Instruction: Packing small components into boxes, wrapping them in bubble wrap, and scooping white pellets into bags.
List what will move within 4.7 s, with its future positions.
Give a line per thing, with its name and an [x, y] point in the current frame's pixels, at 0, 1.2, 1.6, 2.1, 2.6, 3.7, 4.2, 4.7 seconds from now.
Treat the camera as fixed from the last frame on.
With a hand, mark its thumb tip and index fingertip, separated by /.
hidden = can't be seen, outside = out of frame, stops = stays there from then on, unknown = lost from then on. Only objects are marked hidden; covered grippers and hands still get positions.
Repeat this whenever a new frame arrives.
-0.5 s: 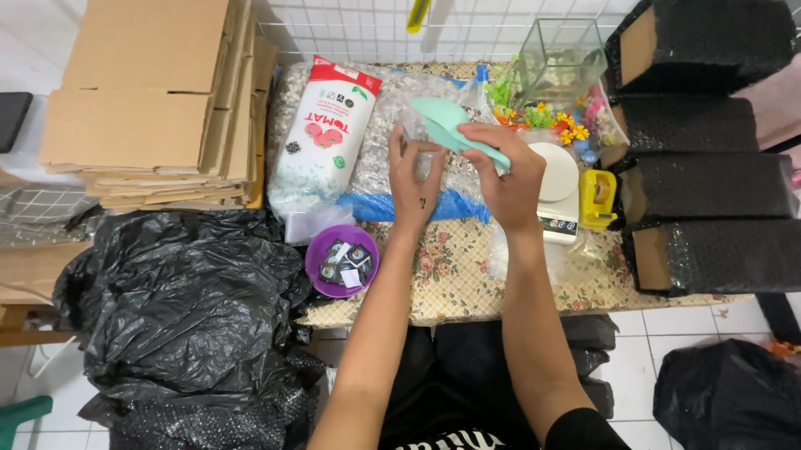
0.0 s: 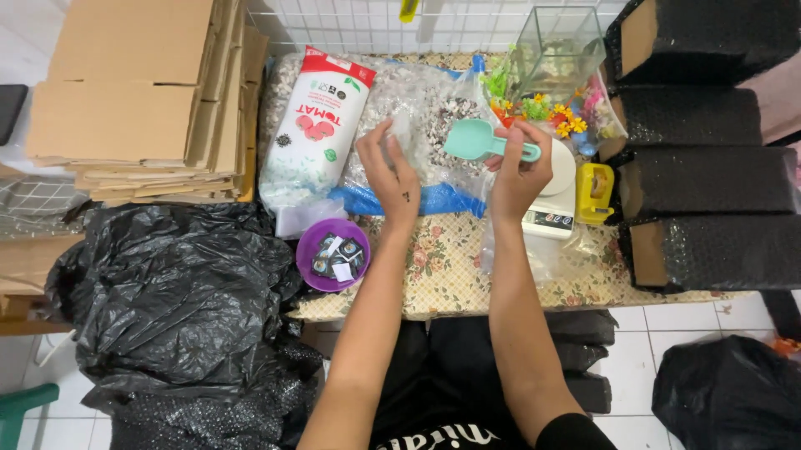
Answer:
mint green plastic scoop: [482, 141] [457, 152] [466, 142] [460, 123] [495, 136] [491, 147] [489, 137] [504, 119]
small clear plastic bag: [400, 138] [401, 144] [396, 142] [392, 148] [405, 133] [425, 132] [413, 139] [429, 135]
left hand: [390, 138]/[391, 120] [419, 168]/[412, 173] [415, 169]/[408, 173] [414, 173]/[406, 175] [421, 150]/[425, 149] [432, 131]/[427, 113] [434, 127]/[419, 115] [443, 153]/[416, 107]
right hand: [519, 130]/[518, 124] [490, 130]/[486, 142] [498, 130]/[497, 138] [488, 121]/[489, 125] [536, 125]/[547, 121] [514, 131]/[544, 130] [518, 134]/[547, 130] [543, 122]/[578, 115]

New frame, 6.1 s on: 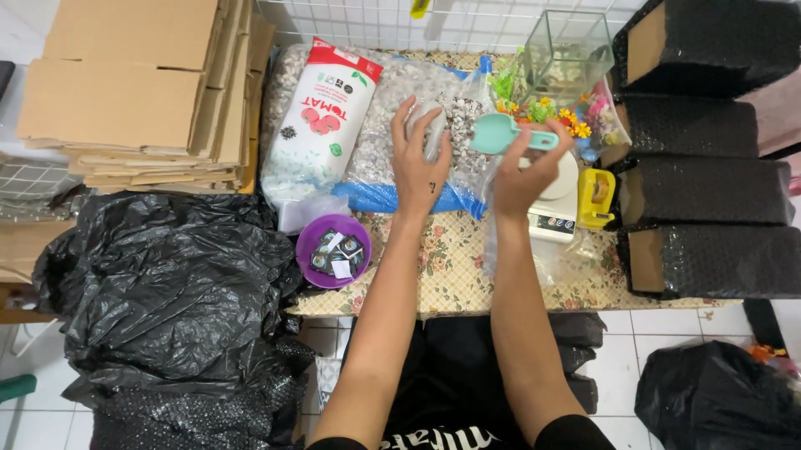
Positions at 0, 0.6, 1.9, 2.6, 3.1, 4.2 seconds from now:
mint green plastic scoop: [504, 135] [514, 130] [463, 131] [454, 126] [503, 143] [511, 121]
small clear plastic bag: [433, 131] [418, 129] [413, 124] [423, 138] [421, 134] [434, 120]
left hand: [445, 133]/[442, 111] [417, 130]/[403, 117] [421, 124]/[403, 109] [409, 127]/[414, 117] [403, 124]/[398, 108] [444, 139]/[451, 129]
right hand: [524, 128]/[545, 120] [541, 136]/[567, 132] [475, 154]/[494, 147] [468, 154]/[477, 154] [532, 133]/[543, 131] [556, 138]/[553, 139]

